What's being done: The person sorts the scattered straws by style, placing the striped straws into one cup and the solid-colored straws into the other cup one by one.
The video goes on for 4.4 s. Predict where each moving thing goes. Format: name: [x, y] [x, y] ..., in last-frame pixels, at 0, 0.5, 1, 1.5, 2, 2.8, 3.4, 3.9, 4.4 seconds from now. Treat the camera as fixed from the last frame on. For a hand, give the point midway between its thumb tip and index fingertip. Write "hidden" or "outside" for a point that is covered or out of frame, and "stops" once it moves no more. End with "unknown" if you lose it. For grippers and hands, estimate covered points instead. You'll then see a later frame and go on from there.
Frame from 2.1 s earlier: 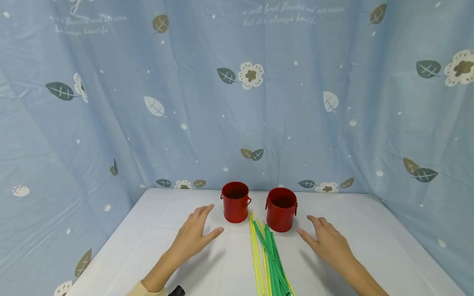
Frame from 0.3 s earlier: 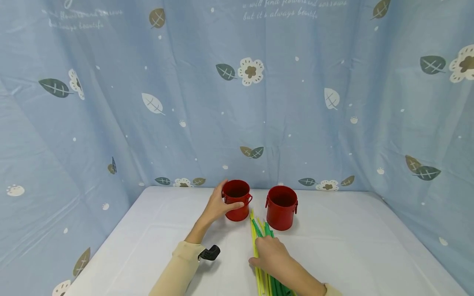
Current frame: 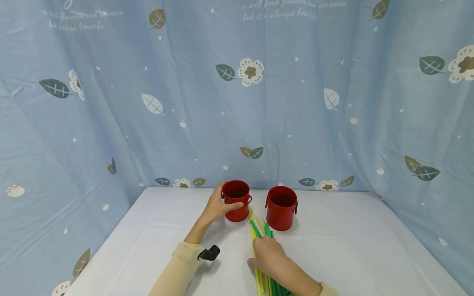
yellow straw: [258, 252] [258, 252] [256, 251] [258, 251] [259, 239] [258, 221] [256, 205] [255, 193] [251, 176]
right hand: [251, 264] [251, 261] [249, 260] [253, 257] [255, 238] [257, 221] [256, 210] [254, 195] [250, 180]

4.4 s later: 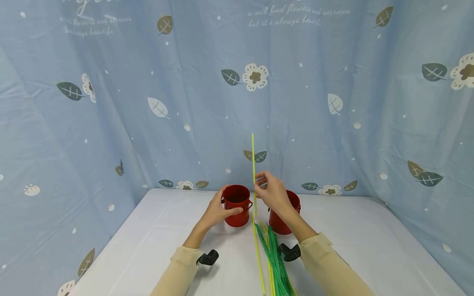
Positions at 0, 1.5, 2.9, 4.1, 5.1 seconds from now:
yellow straw: [255, 178] [241, 172] [231, 181] stops
right hand: [253, 182] [239, 174] [241, 189] [247, 222] [247, 244]

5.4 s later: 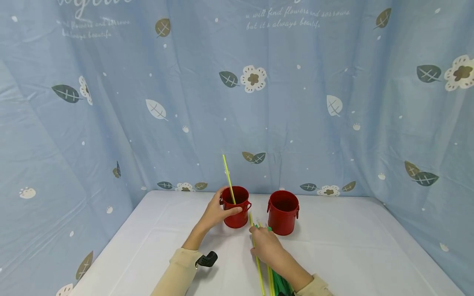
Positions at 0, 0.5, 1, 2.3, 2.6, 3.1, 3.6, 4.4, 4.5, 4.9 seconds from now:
yellow straw: [257, 257] [257, 257] [257, 255] [263, 245] [263, 238] [259, 227] [254, 216] [247, 179] [247, 176] [244, 166]
right hand: [248, 246] [248, 247] [246, 247] [255, 233] [256, 230] [256, 221] [252, 212] [246, 182] [245, 179] [242, 169]

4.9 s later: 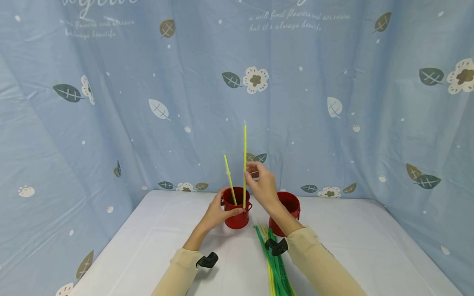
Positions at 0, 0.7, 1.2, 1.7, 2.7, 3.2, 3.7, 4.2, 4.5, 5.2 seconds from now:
yellow straw: [245, 167] [243, 168] [241, 175] [240, 177] [237, 181] stops
right hand: [244, 170] [241, 168] [239, 177] [238, 180] [241, 187] [244, 198] [252, 207] [254, 223] [256, 230] [262, 246]

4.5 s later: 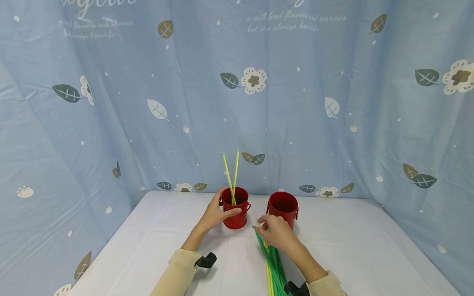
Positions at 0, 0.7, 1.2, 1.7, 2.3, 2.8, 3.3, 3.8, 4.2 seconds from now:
yellow straw: [268, 267] [268, 267] [266, 264] [267, 264] [268, 263] [266, 257] [267, 256] [265, 251] [264, 241]
right hand: [254, 230] [260, 246] [259, 250] [257, 248] [258, 242] [258, 237] [258, 234] [257, 227] [259, 220]

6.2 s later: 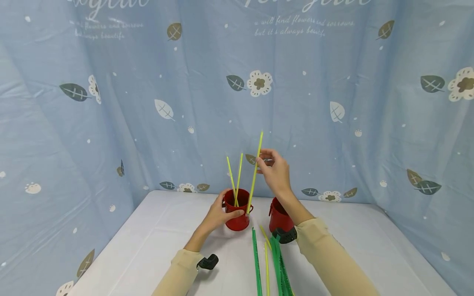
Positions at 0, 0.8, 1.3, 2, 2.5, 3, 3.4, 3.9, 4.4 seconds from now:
yellow straw: [255, 173] [252, 165] [248, 175] [243, 183] stops
right hand: [257, 156] [255, 147] [250, 159] [242, 173] [241, 177] [241, 185] [243, 194] [247, 209] [252, 225]

